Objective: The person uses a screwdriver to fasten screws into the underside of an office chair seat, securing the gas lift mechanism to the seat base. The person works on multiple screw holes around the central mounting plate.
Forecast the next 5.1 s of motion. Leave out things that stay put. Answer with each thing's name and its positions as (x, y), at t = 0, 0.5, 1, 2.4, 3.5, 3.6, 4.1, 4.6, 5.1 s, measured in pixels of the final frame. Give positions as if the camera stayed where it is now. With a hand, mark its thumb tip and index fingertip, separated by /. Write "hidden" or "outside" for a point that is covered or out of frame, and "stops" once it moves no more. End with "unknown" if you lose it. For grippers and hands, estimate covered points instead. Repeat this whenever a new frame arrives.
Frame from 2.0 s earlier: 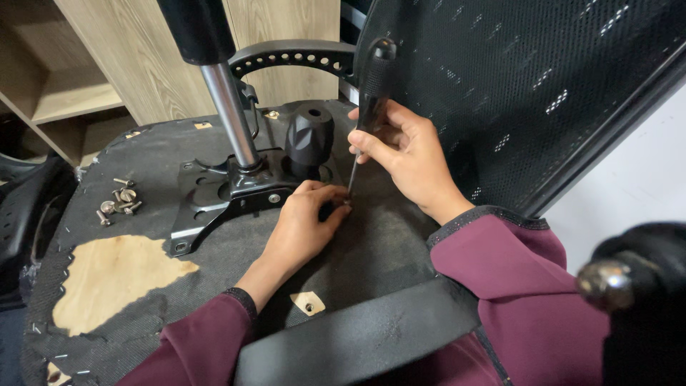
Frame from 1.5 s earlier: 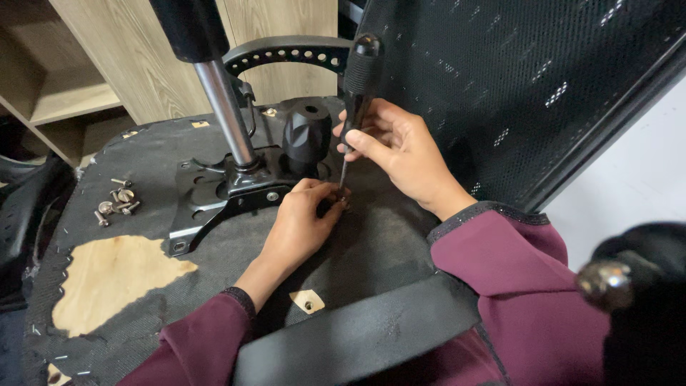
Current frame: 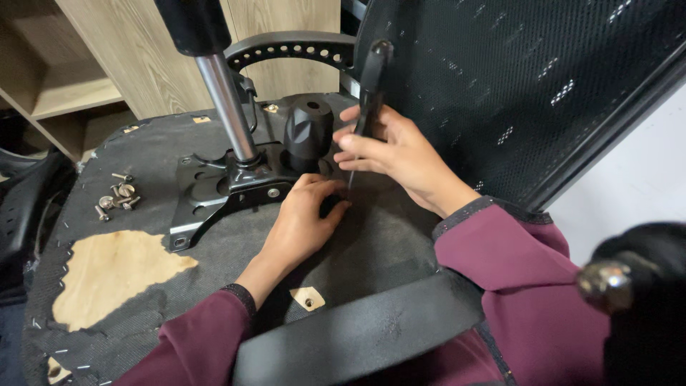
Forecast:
black-handled screwdriver: (366, 113) (351, 120) (354, 109) (362, 111) (343, 121) (341, 124) (359, 123) stops
right hand: (348, 139)/(344, 118) (339, 153)/(338, 131) (351, 137)/(338, 117) (361, 129)/(340, 114) (339, 149)/(331, 135) (332, 153)/(344, 145) (353, 154)/(334, 119) (345, 143)/(337, 123) (344, 150)/(339, 120)

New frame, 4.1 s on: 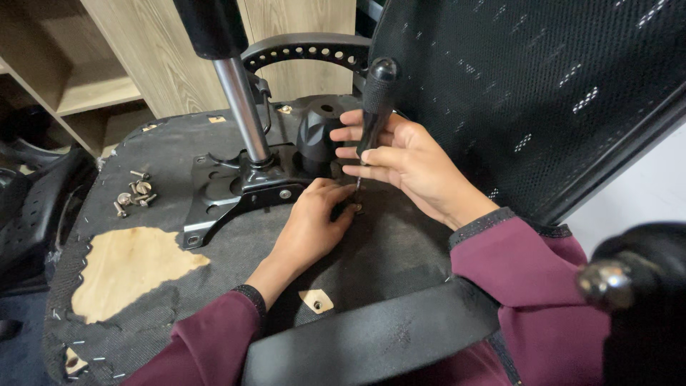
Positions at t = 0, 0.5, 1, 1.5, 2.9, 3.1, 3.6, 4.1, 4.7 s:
black-handled screwdriver: (372, 123) (370, 118) (371, 120) (376, 126) (366, 120) (357, 126) (373, 117) (390, 113) (380, 117)
right hand: (365, 155)/(346, 119) (357, 144)/(350, 123) (357, 150)/(351, 121) (351, 155)/(355, 138) (359, 145)/(351, 111) (344, 166)/(348, 129) (362, 140)/(357, 114) (381, 123)/(377, 95) (369, 136)/(363, 99)

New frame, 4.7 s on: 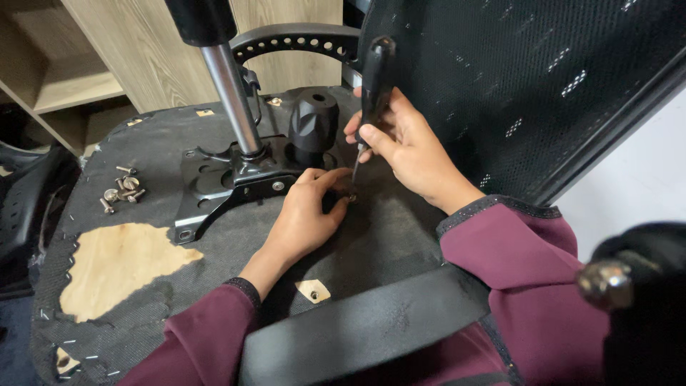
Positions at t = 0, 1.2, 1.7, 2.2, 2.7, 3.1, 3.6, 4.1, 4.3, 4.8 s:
left hand: (343, 203)/(350, 170) (345, 204)/(350, 174) (348, 202)/(352, 181) (346, 203)/(349, 175) (347, 204)/(351, 179) (347, 204)/(351, 178) (349, 203)/(351, 179) (350, 204)/(352, 185) (351, 203)/(351, 184) (348, 204)/(352, 178)
right hand: (361, 128)/(354, 90) (366, 125)/(366, 96) (365, 127)/(370, 83) (358, 128)/(380, 80) (357, 131)/(375, 94) (360, 140)/(351, 118) (359, 139)/(348, 119) (359, 139)/(349, 122) (348, 153)/(352, 133) (367, 141)/(353, 115)

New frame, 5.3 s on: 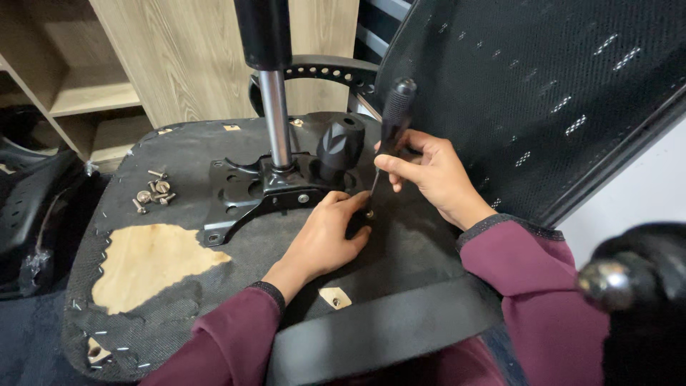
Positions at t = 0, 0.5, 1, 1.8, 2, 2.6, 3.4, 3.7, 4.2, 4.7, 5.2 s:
black-handled screwdriver: (389, 137) (393, 135) (394, 134) (396, 136) (392, 133) (398, 135) (396, 133) (398, 133) (399, 136) (420, 133) (416, 134)
left hand: (367, 230)/(369, 190) (365, 233)/(370, 193) (362, 233)/(369, 197) (362, 231)/(368, 196) (362, 231)/(369, 196) (361, 230)/(369, 197) (362, 231)/(370, 197) (361, 230)/(368, 195) (360, 229)/(366, 193) (361, 221)/(373, 193) (360, 218)/(359, 201)
right hand: (381, 161)/(378, 151) (390, 155)/(381, 143) (392, 155)/(380, 141) (385, 158)/(384, 145) (394, 152)/(384, 141) (382, 156)/(387, 147) (394, 150)/(389, 137) (397, 151)/(387, 138) (392, 152)/(388, 140) (405, 139)/(416, 140) (400, 141)/(412, 138)

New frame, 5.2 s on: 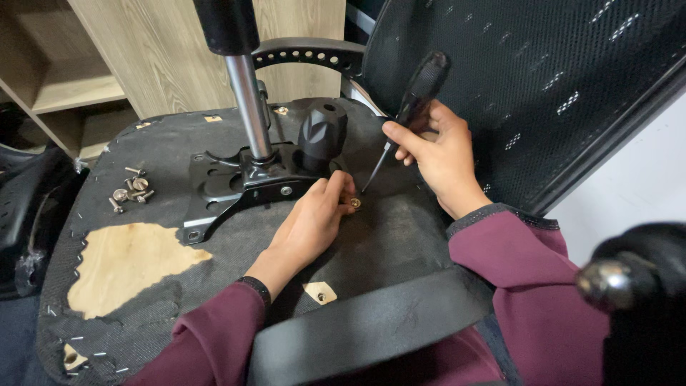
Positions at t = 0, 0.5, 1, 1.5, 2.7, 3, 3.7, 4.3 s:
black-handled screwdriver: (404, 117) (402, 117) (395, 120) (394, 119) (380, 122) (385, 121) (379, 121) (374, 122)
right hand: (388, 125)/(400, 121) (385, 128)/(396, 118) (381, 134)/(386, 124) (383, 137)/(383, 122) (364, 144)/(366, 134) (371, 141)/(369, 126) (365, 148)/(366, 135) (361, 151)/(360, 134)

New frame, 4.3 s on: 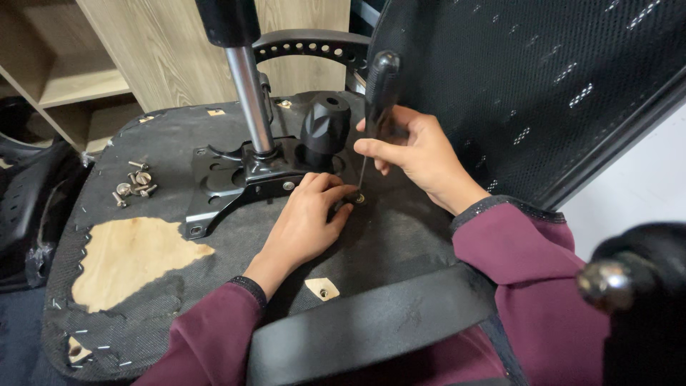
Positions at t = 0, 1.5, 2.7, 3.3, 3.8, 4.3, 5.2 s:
black-handled screwdriver: (373, 118) (391, 119) (385, 114) stops
right hand: (360, 148)/(360, 130) (368, 143)/(372, 126) (386, 133)/(372, 117) (372, 136)/(378, 127) (366, 135)/(374, 126) stops

